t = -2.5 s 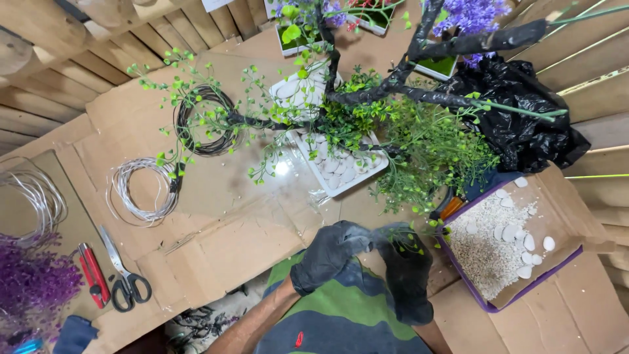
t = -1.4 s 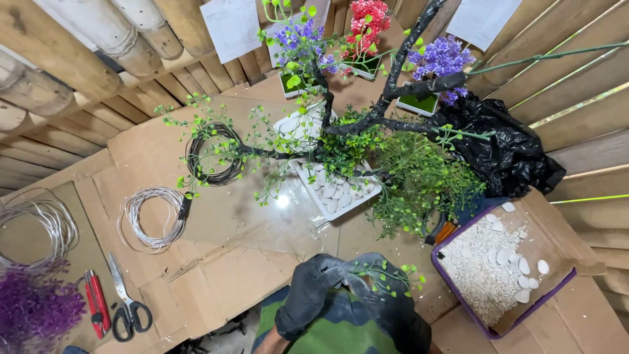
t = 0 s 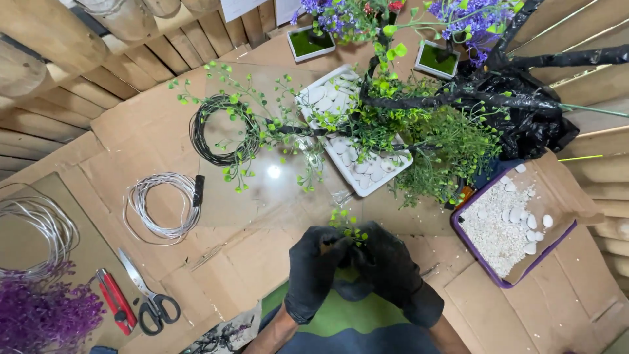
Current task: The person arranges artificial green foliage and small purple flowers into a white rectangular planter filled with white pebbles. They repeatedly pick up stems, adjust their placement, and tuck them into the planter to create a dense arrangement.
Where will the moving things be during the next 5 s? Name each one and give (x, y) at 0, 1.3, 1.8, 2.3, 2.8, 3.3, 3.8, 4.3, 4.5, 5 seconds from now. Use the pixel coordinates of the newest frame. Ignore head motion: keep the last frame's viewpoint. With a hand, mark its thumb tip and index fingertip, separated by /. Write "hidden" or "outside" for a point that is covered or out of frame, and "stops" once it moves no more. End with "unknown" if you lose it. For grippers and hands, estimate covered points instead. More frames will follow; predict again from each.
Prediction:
green artificial leaf sprig: (347, 227) (260, 73) (341, 17) (347, 90) (350, 98) (351, 101) stops
left hand: (345, 240)/(340, 239) (327, 91)/(319, 94) (334, 37)/(339, 40) (351, 81)/(336, 91) (352, 88)/(342, 87) (350, 89)/(341, 76) (348, 91)/(337, 79) (362, 89)/(344, 72) (365, 88)/(346, 69) (361, 97)/(347, 70)
right hand: (356, 249)/(349, 239) (382, 168)/(380, 151) (399, 121)/(400, 123) (399, 127)/(405, 142) (385, 120)/(383, 120) (384, 118)/(380, 120) (371, 117)/(393, 127) (363, 109)/(386, 131) (377, 120)/(386, 126) (372, 114)/(388, 128)

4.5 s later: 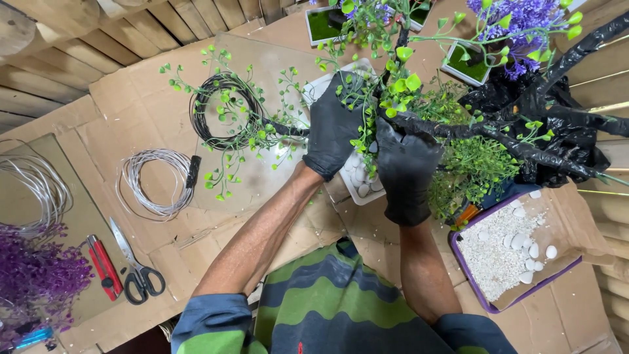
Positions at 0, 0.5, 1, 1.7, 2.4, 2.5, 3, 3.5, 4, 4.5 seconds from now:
left hand: (376, 99)/(359, 73) (372, 106)/(360, 73) (365, 108)/(365, 74) (351, 112)/(340, 74) (348, 288)/(367, 272) (356, 290)/(371, 280) (328, 239)/(324, 217) (328, 246)/(320, 223) (320, 250)/(315, 226) (330, 251)/(328, 227)
right hand: (384, 133)/(393, 141) (380, 126)/(395, 143) (380, 128)/(395, 140) (394, 149)/(412, 148) (406, 251)/(400, 253) (389, 258)/(386, 247) (399, 240)/(414, 214) (404, 223)/(403, 213) (418, 218)/(425, 217) (482, 239)/(477, 241)

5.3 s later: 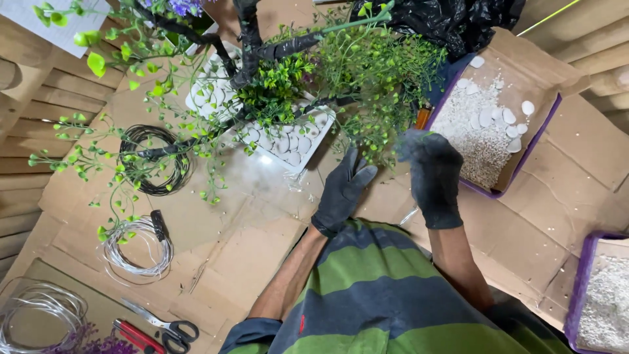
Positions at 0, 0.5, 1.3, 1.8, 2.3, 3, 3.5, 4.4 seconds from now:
green artificial leaf sprig: hidden (359, 157) (345, 155) (367, 193) (349, 202) (329, 91) (228, 140) (200, 135)
left hand: (376, 163)/(356, 138) (357, 157)/(351, 146) (345, 159)/(336, 141) (366, 208)/(357, 178) (310, 207)/(315, 168) (184, 134)/(181, 90) (250, 164)/(240, 133) (232, 132)/(216, 126)
right hand: (413, 142)/(414, 134) (399, 139)/(405, 133) (393, 160)/(394, 150) (373, 211)/(375, 192) (352, 226)/(358, 220) (306, 126)/(309, 134) (277, 156)/(274, 147) (234, 122)/(231, 113)

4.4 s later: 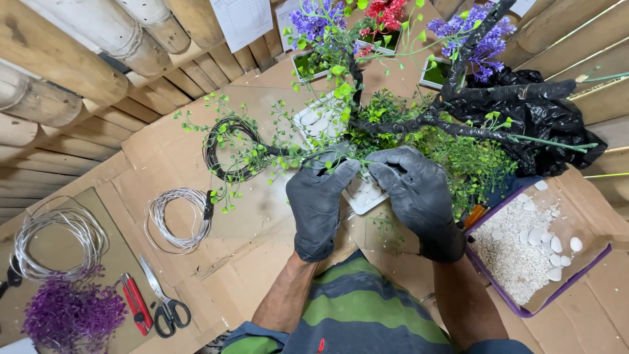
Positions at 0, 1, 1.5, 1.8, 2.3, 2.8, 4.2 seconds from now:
green artificial leaf sprig: (336, 157) (324, 156) (318, 156) (316, 153) (310, 133) (318, 120) (320, 123)
left hand: (361, 165)/(345, 154) (349, 173)/(332, 151) (355, 182)/(354, 165) (363, 177)/(358, 157) (344, 149)/(334, 146) (359, 131)/(346, 129) (358, 134)/(345, 132)
right hand: (374, 161)/(373, 152) (376, 162)/(367, 160) (378, 162)/(369, 162) (378, 163)/(371, 169) (384, 147)/(379, 158) (373, 136)/(391, 127) (372, 133)/(379, 134)

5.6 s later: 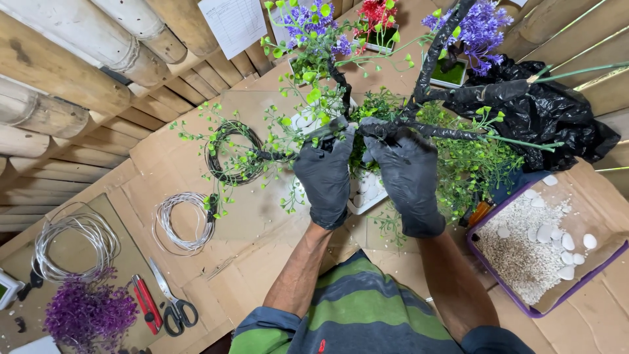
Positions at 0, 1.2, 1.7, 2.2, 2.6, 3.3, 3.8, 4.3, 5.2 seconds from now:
green artificial leaf sprig: (313, 124) (313, 135) (316, 130) (318, 141) (313, 134) (314, 132) (315, 128) hidden hidden
left hand: (346, 141)/(336, 149) (328, 154)/(347, 138) (354, 148)/(336, 148) (351, 156)/(347, 141) (356, 137)/(339, 125) (358, 123)/(331, 126) (366, 130)/(344, 128) (349, 207)/(347, 187) (345, 272)/(340, 267)
right hand: (359, 135)/(365, 137) (376, 148)/(389, 151) (378, 145)/(382, 136) (368, 145)/(375, 142) (362, 138)/(374, 137) (361, 128)/(371, 128) (359, 140)/(369, 130) (444, 195)/(434, 193) (399, 250)/(408, 244)

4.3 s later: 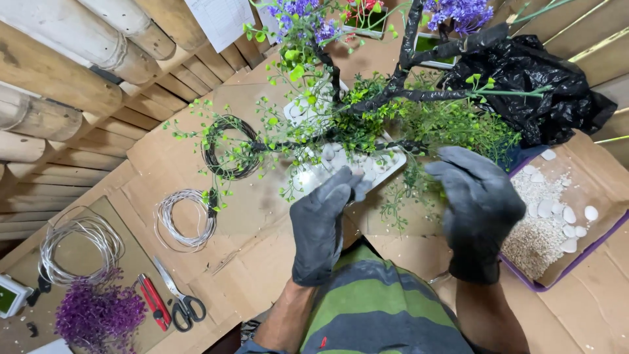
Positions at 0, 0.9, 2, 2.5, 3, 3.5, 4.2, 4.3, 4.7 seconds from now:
green artificial leaf sprig: hidden hidden (381, 237) (367, 223) (371, 219) (376, 254) (393, 243) (404, 231) (449, 156)
left hand: (347, 188)/(344, 169) (349, 258)/(344, 254) (371, 237)/(369, 217) (375, 225)/(375, 214) (362, 215)/(360, 218) (378, 234)/(380, 242) (385, 238)/(400, 236) (375, 228)/(404, 235) (364, 206)/(378, 205)
right hand: (442, 168)/(432, 167) (402, 234)/(410, 228) (391, 253)/(395, 242) (393, 241)/(390, 235) (424, 233)/(405, 241) (369, 195)/(379, 183) (406, 210)/(388, 183) (393, 193)/(393, 171) (380, 170)/(394, 165)

